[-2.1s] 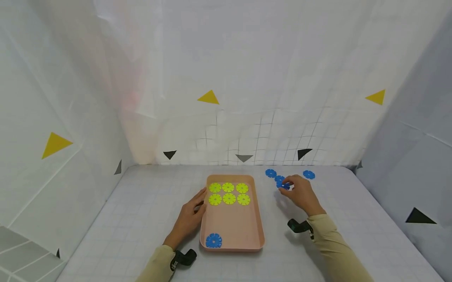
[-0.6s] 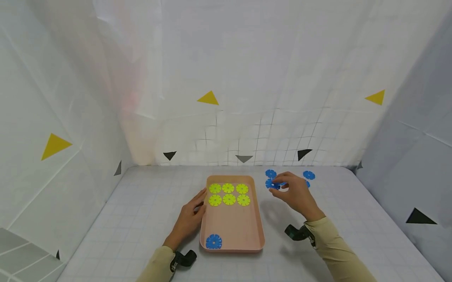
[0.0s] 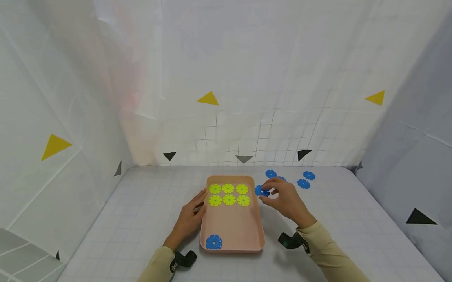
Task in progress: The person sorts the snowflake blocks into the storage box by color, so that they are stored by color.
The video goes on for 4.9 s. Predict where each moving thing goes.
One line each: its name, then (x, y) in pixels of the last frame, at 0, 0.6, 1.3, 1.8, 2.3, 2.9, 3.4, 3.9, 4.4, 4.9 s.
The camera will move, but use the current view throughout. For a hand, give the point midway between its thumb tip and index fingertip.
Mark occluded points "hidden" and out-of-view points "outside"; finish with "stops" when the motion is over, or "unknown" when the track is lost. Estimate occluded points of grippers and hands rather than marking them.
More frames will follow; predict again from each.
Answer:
blue snowflake block: (262, 190) (255, 196) (249, 204) (245, 209) (243, 212) (238, 220) (235, 227) (232, 233) (231, 239) (230, 241)
right hand: (265, 195) (257, 200) (251, 208) (248, 213) (246, 217) (240, 226) (237, 231) (234, 238) (233, 242) (233, 243)

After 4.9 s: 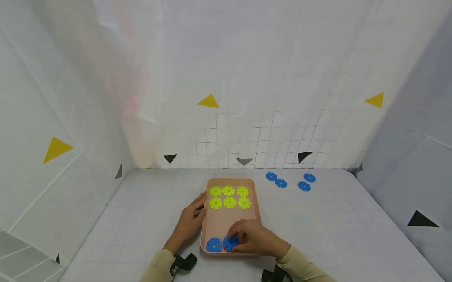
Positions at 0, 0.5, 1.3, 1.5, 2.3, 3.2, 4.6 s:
right hand: (234, 246) (234, 246) (235, 247) (236, 247) (243, 230) (280, 186) (285, 181)

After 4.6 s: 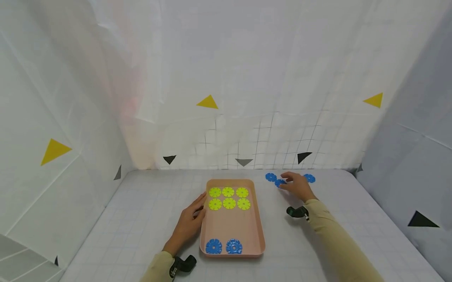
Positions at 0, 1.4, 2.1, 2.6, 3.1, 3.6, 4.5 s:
blue snowflake block: (281, 183) (284, 183) (285, 180) (282, 180) (280, 180) (277, 182) (271, 188)
right hand: (285, 182) (287, 182) (288, 181) (285, 181) (283, 182) (280, 184) (273, 190)

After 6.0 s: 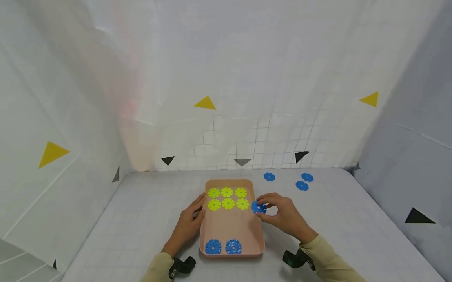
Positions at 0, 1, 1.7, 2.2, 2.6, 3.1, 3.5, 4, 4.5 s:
blue snowflake block: (258, 207) (255, 213) (249, 229) (249, 239) (249, 243) (250, 246) stops
right hand: (261, 210) (257, 215) (252, 233) (251, 241) (250, 245) (250, 247) (251, 246) (251, 241) (253, 224)

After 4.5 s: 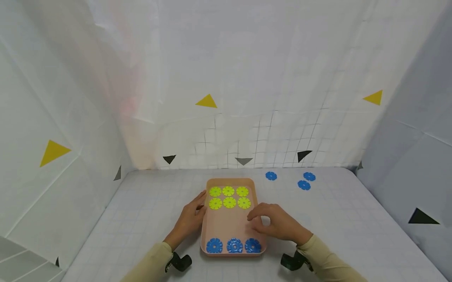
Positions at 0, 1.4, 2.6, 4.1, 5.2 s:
right hand: (254, 223) (273, 175) (274, 177) stops

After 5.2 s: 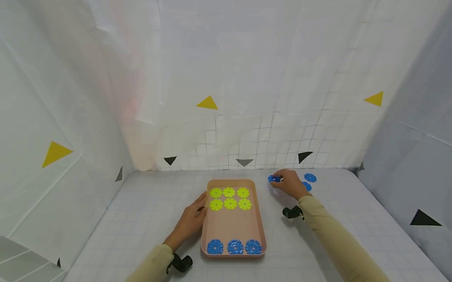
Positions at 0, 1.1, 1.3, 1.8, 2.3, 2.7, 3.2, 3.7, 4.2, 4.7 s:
blue snowflake block: (275, 179) (266, 180) (265, 180) (260, 181) (255, 184) (251, 186) (244, 190) (237, 195) (231, 201) (227, 210)
right hand: (276, 181) (268, 182) (267, 183) (262, 184) (256, 186) (253, 188) (246, 193) (239, 199) (233, 204) (229, 213)

